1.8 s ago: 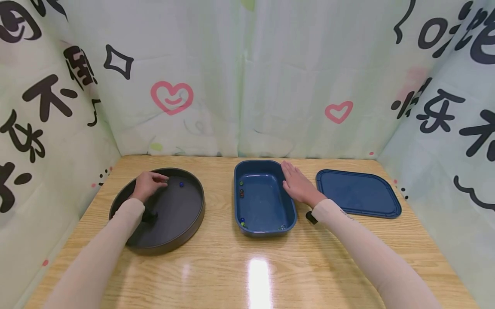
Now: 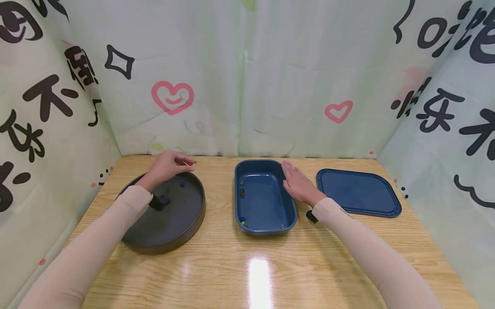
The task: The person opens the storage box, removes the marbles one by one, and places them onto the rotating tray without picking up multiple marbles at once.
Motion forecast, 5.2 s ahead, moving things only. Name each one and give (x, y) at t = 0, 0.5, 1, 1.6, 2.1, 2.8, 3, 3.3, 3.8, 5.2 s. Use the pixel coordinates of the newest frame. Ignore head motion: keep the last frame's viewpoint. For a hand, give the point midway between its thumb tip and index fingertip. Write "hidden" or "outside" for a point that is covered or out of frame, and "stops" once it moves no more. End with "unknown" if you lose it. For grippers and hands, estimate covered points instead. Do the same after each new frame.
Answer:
clear marble with white swirl: (282, 227) (282, 227) (282, 227) (282, 227) (282, 227) (281, 225) (280, 225) (280, 224) (275, 217) (245, 189)
left hand: (203, 165) (249, 172) (275, 195) (289, 208) (293, 214) (290, 226) (290, 226) (287, 224) (282, 216) (253, 190)

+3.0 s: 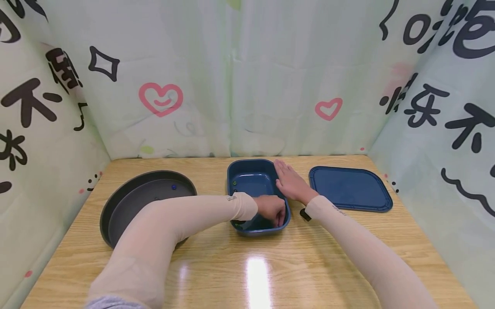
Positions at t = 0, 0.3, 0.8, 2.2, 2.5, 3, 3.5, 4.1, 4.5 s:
clear marble with white swirl: (274, 224) (273, 224) (268, 217) (236, 190) (211, 181) (173, 174) (160, 175) (155, 180) (155, 184)
left hand: (284, 225) (280, 223) (276, 215) (244, 191) (222, 183) (184, 173) (171, 173) (166, 178) (165, 182)

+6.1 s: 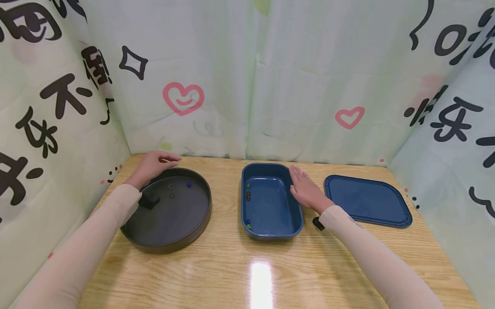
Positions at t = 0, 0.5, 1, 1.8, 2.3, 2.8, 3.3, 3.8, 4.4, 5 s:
left hand: (189, 161) (250, 167) (284, 211) (280, 232) (274, 231) (263, 229) (260, 228) (257, 225) (259, 226) (267, 224)

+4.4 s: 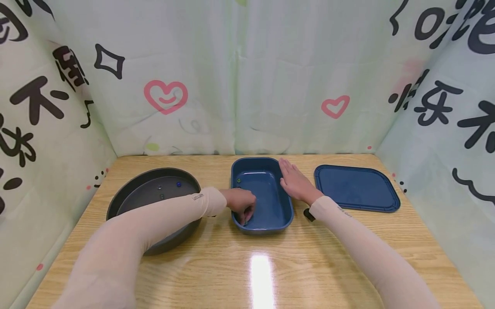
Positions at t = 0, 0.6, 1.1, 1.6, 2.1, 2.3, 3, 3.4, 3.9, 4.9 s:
green glass marble: hidden (251, 223) (256, 214) (242, 196) (186, 179) (174, 183) (185, 197) (189, 197) (193, 195) (193, 195)
left hand: (250, 221) (258, 220) (263, 212) (248, 196) (196, 181) (184, 183) (194, 197) (197, 196) (202, 194) (176, 177)

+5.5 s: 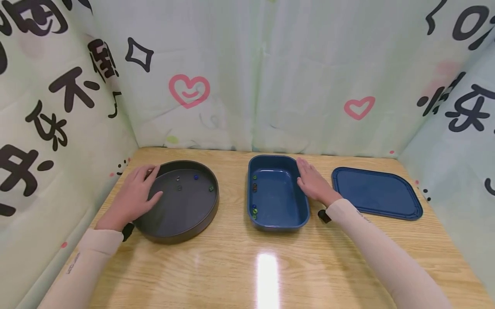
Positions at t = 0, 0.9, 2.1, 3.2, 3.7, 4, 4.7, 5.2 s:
left hand: (169, 178) (150, 191) (147, 194) (140, 193) stops

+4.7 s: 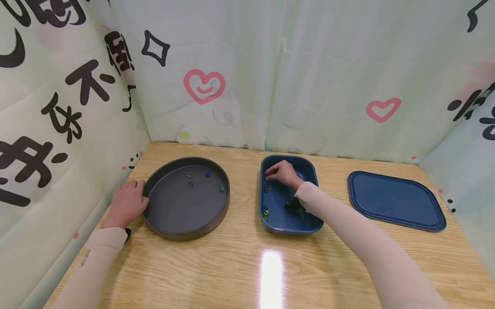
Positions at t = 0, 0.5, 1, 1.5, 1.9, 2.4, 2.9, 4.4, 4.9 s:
yellow-green glass marble: (267, 178) (266, 178) (270, 165) (262, 155) (226, 150) (182, 163) (166, 182) (181, 197) (181, 197)
right hand: (272, 176) (273, 177) (276, 166) (267, 154) (233, 150) (192, 162) (175, 182) (189, 178) (228, 147)

